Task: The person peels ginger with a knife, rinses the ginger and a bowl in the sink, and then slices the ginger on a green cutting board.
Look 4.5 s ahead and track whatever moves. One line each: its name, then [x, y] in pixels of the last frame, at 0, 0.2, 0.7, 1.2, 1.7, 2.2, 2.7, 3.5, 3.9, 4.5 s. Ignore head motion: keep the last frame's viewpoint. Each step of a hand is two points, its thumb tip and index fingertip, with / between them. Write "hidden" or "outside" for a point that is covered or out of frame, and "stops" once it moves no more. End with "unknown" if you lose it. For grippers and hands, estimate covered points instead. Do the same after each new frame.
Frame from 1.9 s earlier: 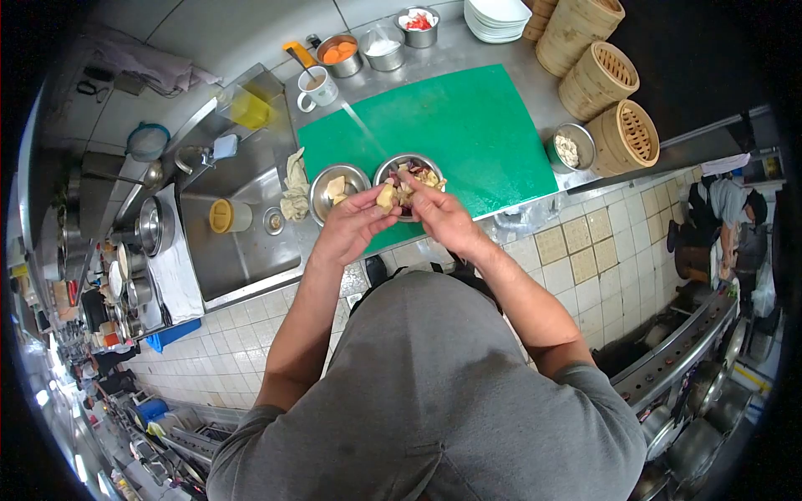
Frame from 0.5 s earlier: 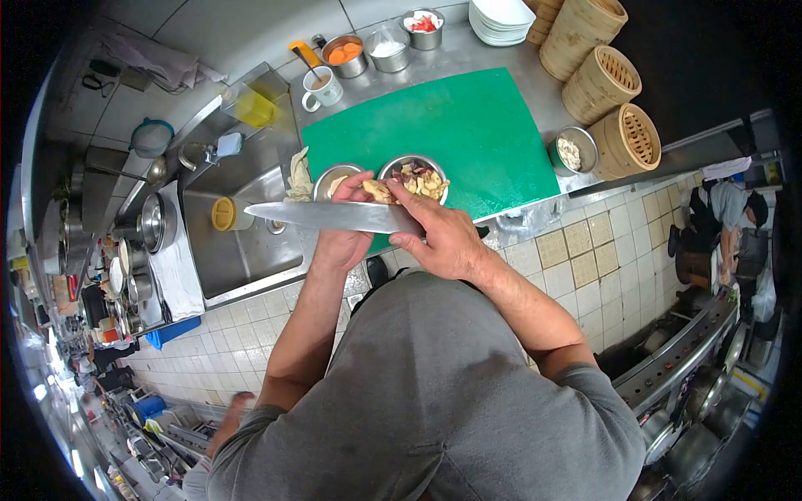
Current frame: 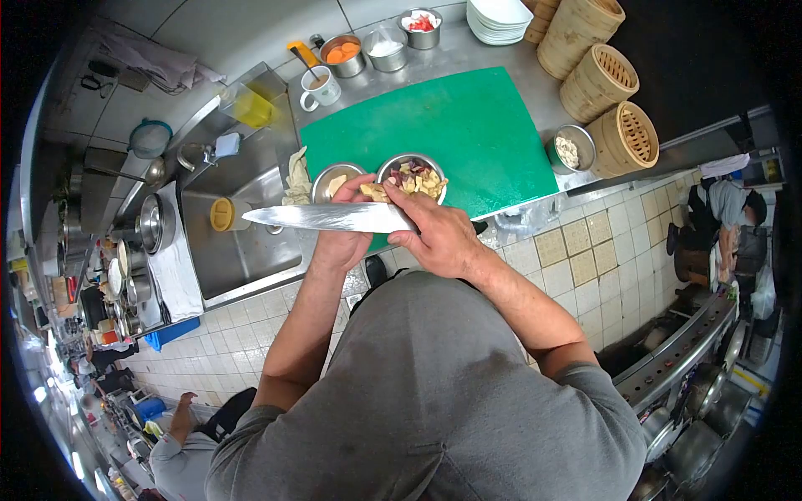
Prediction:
chef's knife with black handle: [346, 218] [347, 214] [351, 210] [351, 206] [349, 211] [360, 185] [350, 207] [360, 179] [352, 198] [357, 192]
knob of ginger: [373, 193] [376, 193] [381, 192] [381, 185] [380, 184] [383, 178] [384, 183] [393, 205] [379, 177] [376, 204]
left hand: [359, 199]/[368, 175] [374, 204]/[377, 172] [378, 201]/[380, 167] [370, 190]/[377, 161] [357, 184]/[379, 161] [373, 192]/[384, 165] [370, 189]/[383, 163] [383, 209]/[397, 189] [366, 187]/[375, 163] [364, 198]/[372, 173]
right hand: [393, 235]/[390, 177] [392, 234]/[392, 186] [398, 228]/[397, 181] [403, 224]/[403, 171] [398, 227]/[397, 169] [403, 212]/[399, 170] [402, 220]/[398, 166] [404, 201]/[401, 168] [400, 213]/[392, 181] [408, 205]/[400, 175]

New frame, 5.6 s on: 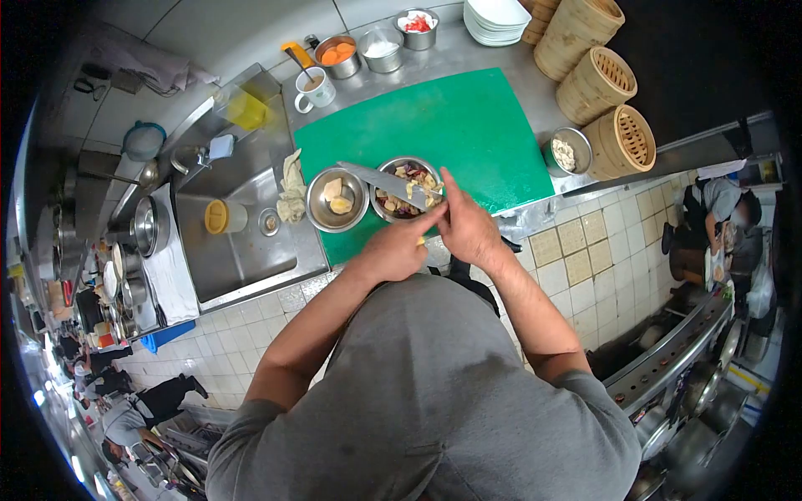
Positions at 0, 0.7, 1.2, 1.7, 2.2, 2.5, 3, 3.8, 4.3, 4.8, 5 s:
chef's knife with black handle: [399, 187] [493, 203] [447, 141] [455, 142] stops
small steel bowl: [406, 189] [406, 189] [406, 189] [413, 191] [484, 238] [495, 249] [534, 269] [535, 215] [545, 224] [552, 233] [548, 249]
left hand: [420, 240]/[443, 206] [390, 220]/[397, 180] [316, 211]/[313, 187] [346, 205]/[344, 198] [371, 220]/[369, 219] [391, 216]/[388, 212] [384, 225]/[387, 213] [388, 209]/[393, 201] [505, 224]/[504, 216] [468, 241]/[470, 238] [377, 221]/[386, 217]
right hand: [436, 216]/[448, 166] [518, 238]/[529, 189] [470, 171]/[468, 139] [439, 193]/[442, 197] [510, 245]/[516, 250] [519, 256]/[526, 262] [550, 280]/[556, 285] [548, 208]/[547, 215] [553, 215]/[553, 224] [560, 229]/[564, 229] [560, 243]/[564, 243]

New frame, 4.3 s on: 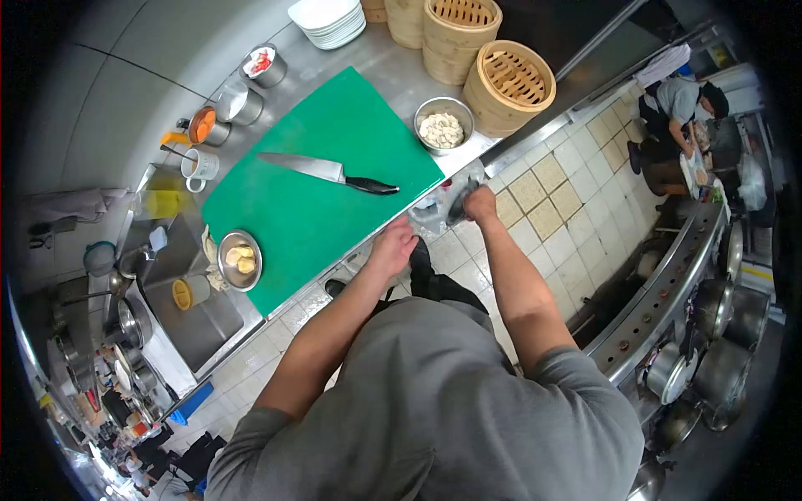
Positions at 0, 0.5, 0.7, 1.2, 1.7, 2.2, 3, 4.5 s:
small steel bowl: [461, 204] [468, 213] [470, 231] [383, 270] [181, 289] [166, 272] [173, 283] [136, 333]
left hand: [407, 225]/[408, 215] [361, 263]/[367, 256] [262, 280]/[273, 271] [144, 278]/[155, 269] [142, 264]/[145, 264] [161, 277]/[160, 271] [157, 275]/[157, 269] [142, 348]/[142, 346]
right hand: [468, 191]/[472, 201] [476, 206]/[482, 203] [482, 220]/[489, 217] [422, 261]/[421, 261] [187, 288]/[193, 288] [166, 269]/[168, 273] [176, 281]/[176, 281] [202, 314]/[200, 303]

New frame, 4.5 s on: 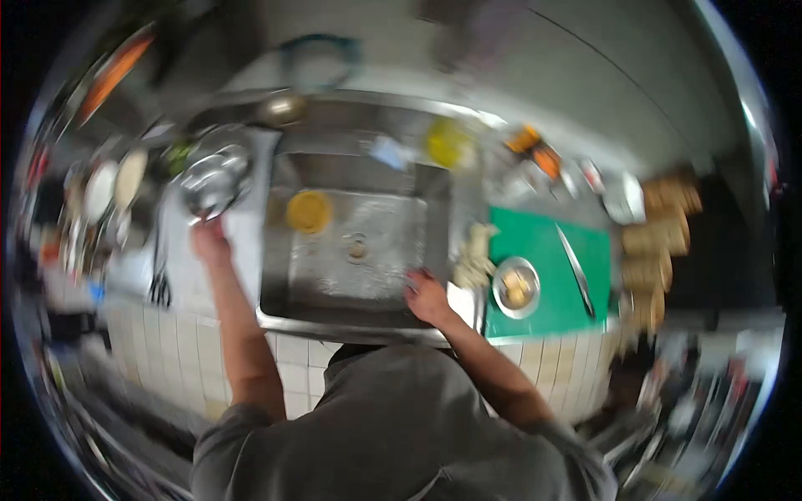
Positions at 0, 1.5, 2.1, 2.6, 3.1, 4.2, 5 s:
peeled ginger pieces: [515, 287] [530, 273] [399, 189] [359, 221] [307, 288] hidden hidden
small steel bowl: [211, 184] [217, 169] stops
small steel bowl: [515, 287] [515, 287] [515, 287] [422, 244] [368, 206] hidden hidden
left hand: [205, 213]/[209, 211] [540, 291]/[549, 278] [412, 168]/[420, 176] [357, 194]/[366, 212] [284, 269]/[300, 278] [385, 174]/[389, 182] [382, 168]/[388, 170]
right hand: [409, 286]/[410, 272] [567, 360]/[566, 357] [540, 317]/[534, 316] [447, 255]/[444, 253] [366, 210]/[369, 208] [394, 180]/[390, 179] [406, 199]/[405, 201]

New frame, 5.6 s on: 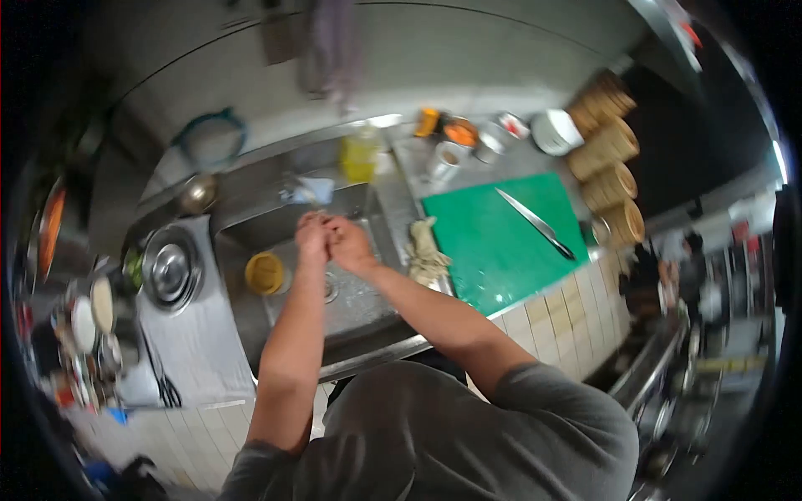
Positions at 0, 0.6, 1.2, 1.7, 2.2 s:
chef's knife with black handle: [536, 223] [536, 223] [541, 228] [558, 265] [548, 282]
peeled ginger pieces: hidden hidden hidden [467, 242] [517, 250]
left hand: [320, 210]/[320, 207] [330, 202]/[338, 204] [318, 264]/[320, 273] [470, 244]/[471, 236] [511, 261]/[524, 234]
right hand: [327, 229]/[328, 225] [344, 232]/[344, 212] [569, 255]/[569, 243] [572, 297]/[576, 287] [563, 313]/[561, 311]

